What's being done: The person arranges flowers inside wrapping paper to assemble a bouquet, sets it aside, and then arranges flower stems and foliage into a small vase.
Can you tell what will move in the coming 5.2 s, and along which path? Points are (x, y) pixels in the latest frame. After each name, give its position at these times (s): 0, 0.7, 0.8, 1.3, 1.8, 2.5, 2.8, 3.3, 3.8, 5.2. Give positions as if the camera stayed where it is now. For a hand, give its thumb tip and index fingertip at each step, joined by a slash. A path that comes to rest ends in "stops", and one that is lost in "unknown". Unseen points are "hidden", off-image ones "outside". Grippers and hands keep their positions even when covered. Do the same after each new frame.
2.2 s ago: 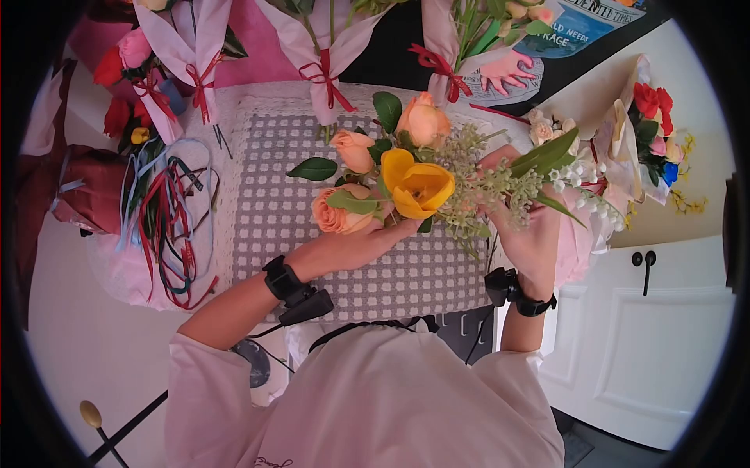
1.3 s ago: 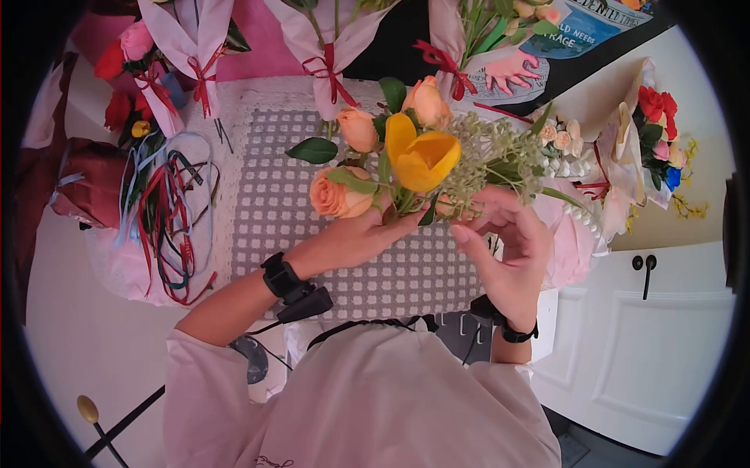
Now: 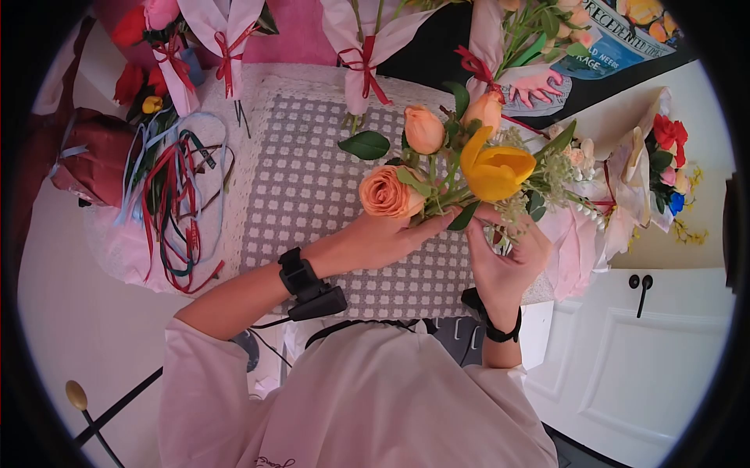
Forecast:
bunch of yellow tulip, peach roses and filler flowers: (475, 170) (475, 175) (475, 174) (478, 180) (470, 182) (461, 170) (459, 169) (460, 167) (443, 175) (392, 183)
left hand: (445, 225)/(452, 208) (442, 228)/(443, 196) (444, 226)/(447, 204) (443, 228)/(451, 213) (445, 228)/(451, 215) (445, 205)/(426, 228) (446, 207)/(433, 226) (444, 205)/(435, 223) (437, 218)/(431, 223) (377, 233)/(399, 221)
right hand: (472, 219)/(481, 206) (470, 221)/(489, 216) (474, 219)/(493, 219) (475, 225)/(494, 226) (493, 232)/(503, 218) (487, 239)/(494, 231) (480, 242)/(487, 234) (474, 254)/(485, 246) (468, 267)/(490, 241) (553, 182)/(561, 186)

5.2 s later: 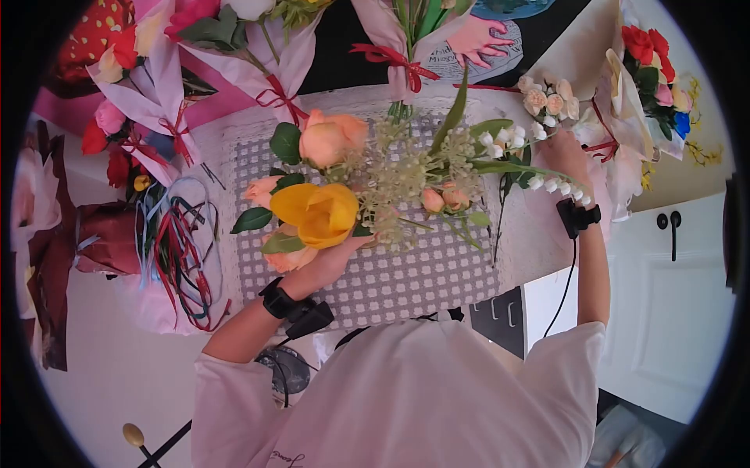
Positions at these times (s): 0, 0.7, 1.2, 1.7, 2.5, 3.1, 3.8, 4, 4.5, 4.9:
bunch of yellow tulip, peach roses and filler flowers: (357, 193) (366, 196) (367, 194) (366, 193) (371, 195) (372, 200) (368, 222) (371, 223) (366, 226) (362, 228)
small yellow-handled snips: hidden hidden hidden hidden hidden hidden (476, 264) (479, 266) (466, 249) (467, 247)
left hand: (355, 244)/(374, 226) (370, 242)/(376, 216) (372, 239)/(376, 214) (364, 243)/(373, 220) (364, 244)/(380, 223) (353, 252)/(372, 236) (340, 245)/(352, 222) (346, 245)/(354, 215) unknown
right hand: (539, 138)/(550, 140) (543, 136)/(553, 132) (545, 132)/(552, 139) (548, 144)/(554, 147) (556, 127)/(559, 121) (614, 134)/(606, 143) (450, 276)/(469, 262) (440, 274)/(462, 252) (437, 262)/(448, 242) (439, 260)/(449, 240)

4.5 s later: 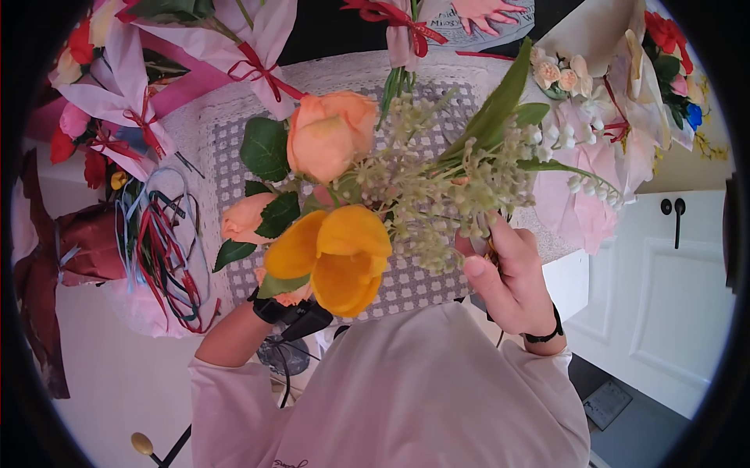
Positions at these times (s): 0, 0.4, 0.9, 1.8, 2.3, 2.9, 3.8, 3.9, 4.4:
small yellow-handled snips: (485, 246) (486, 244) (487, 244) (487, 243) (489, 239) (487, 238) (490, 235) stops
right hand: (452, 263)/(463, 236) (454, 260)/(464, 234) (455, 261)/(467, 234) (454, 259)/(466, 238) (457, 254)/(464, 238) (453, 256)/(463, 230) (459, 256)/(462, 231) (465, 255)/(464, 234) (465, 252)/(466, 236)

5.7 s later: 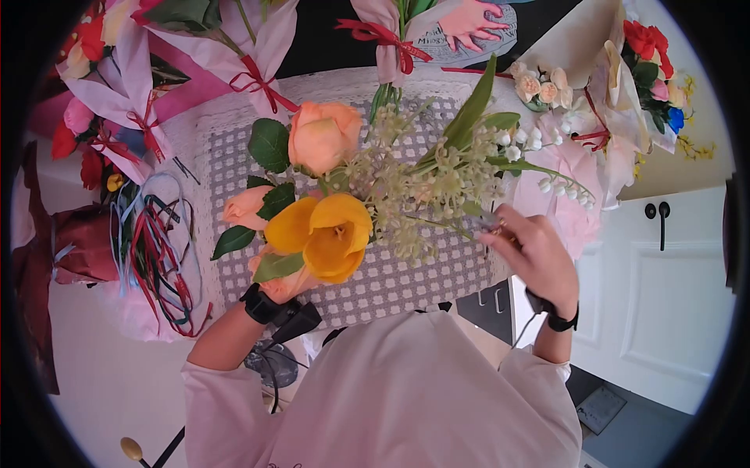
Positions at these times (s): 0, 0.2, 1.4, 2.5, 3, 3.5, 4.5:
bunch of yellow tulip, peach roses and filler flowers: (357, 199) (363, 196) (377, 166) (334, 148) (337, 144) (329, 126) (398, 151)
grey berry sprig: hidden (490, 213) (490, 213) (492, 209) (514, 221) (510, 266) (524, 251)
left hand: (318, 224)/(336, 209) (318, 225)/(332, 209) (370, 221)/(368, 207) (381, 205)/(377, 200) (384, 202)/(372, 210) (387, 207)/(381, 205) (384, 245)/(400, 206)
right hand: (485, 242)/(499, 232) (541, 193)/(540, 191) (546, 141)/(548, 121) (484, 240)/(490, 245) (428, 244)/(443, 242) (437, 242)/(434, 230) (433, 247)/(438, 232)

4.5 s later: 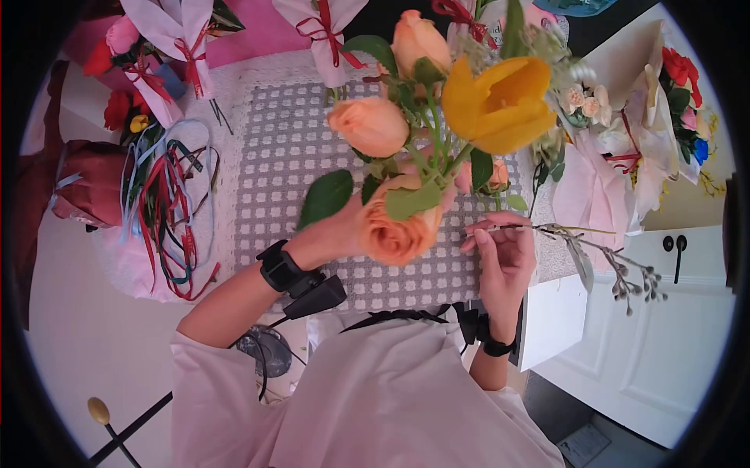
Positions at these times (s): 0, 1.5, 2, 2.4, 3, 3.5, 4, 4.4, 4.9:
bunch of yellow tulip, peach roses and filler flowers: (463, 123) (450, 114) (448, 109) (453, 115) (438, 111) (415, 124) (357, 116) (392, 113) (465, 162)
grey berry sprig: (577, 241) (591, 212) (583, 217) (588, 184) (580, 171) (624, 190) (633, 170) (591, 168) (616, 176)
left hand: (434, 220)/(456, 181) (442, 210)/(460, 209) (437, 213)/(450, 206) (442, 226)/(460, 194) (431, 228)/(451, 199) (435, 239)/(416, 223) (421, 224)/(436, 190) (434, 221)/(439, 204) (438, 237)/(444, 215)
right hand: (479, 234)/(486, 218) (470, 201)/(467, 186) (483, 195)/(474, 184) (482, 198)/(471, 195) (506, 159)/(490, 152) (548, 152)/(547, 138) (524, 158)/(515, 150) (516, 167)/(484, 165) (502, 211)/(508, 178)

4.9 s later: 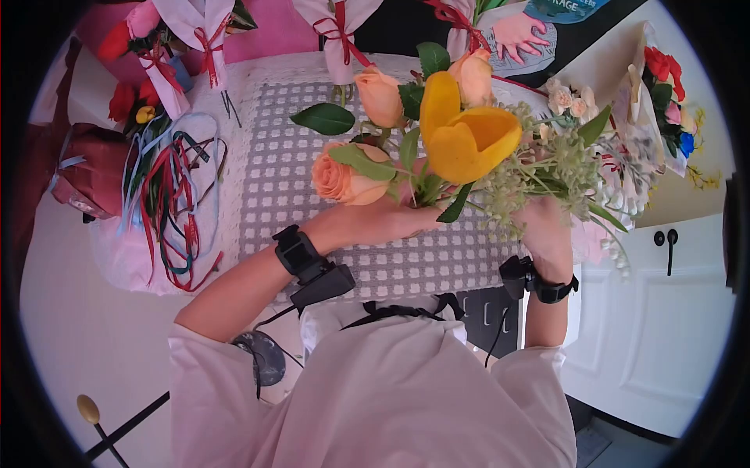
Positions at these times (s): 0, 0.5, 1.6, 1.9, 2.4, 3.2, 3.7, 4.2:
bunch of yellow tulip, peach roses and filler flowers: (466, 150) (461, 152) (445, 125) (441, 123) (443, 127) (447, 153) (449, 142) (445, 138)
grey berry sprig: (604, 158) (606, 159) (590, 135) (607, 134) (606, 135) (584, 142) (565, 138) (559, 152)
left hand: (444, 219)/(447, 201) (444, 220)/(443, 213) (435, 209)/(439, 201) (438, 210)/(442, 198) (440, 210)/(451, 162) (452, 220)/(443, 203) (452, 215)/(442, 202) (454, 204)/(435, 203)
right hand: (500, 197)/(505, 167) (490, 190)/(480, 163) (488, 188)/(479, 169) (496, 178)/(494, 164) (494, 180)/(491, 162) (499, 219)/(488, 201) (490, 224)/(478, 207) (501, 213)/(484, 187)

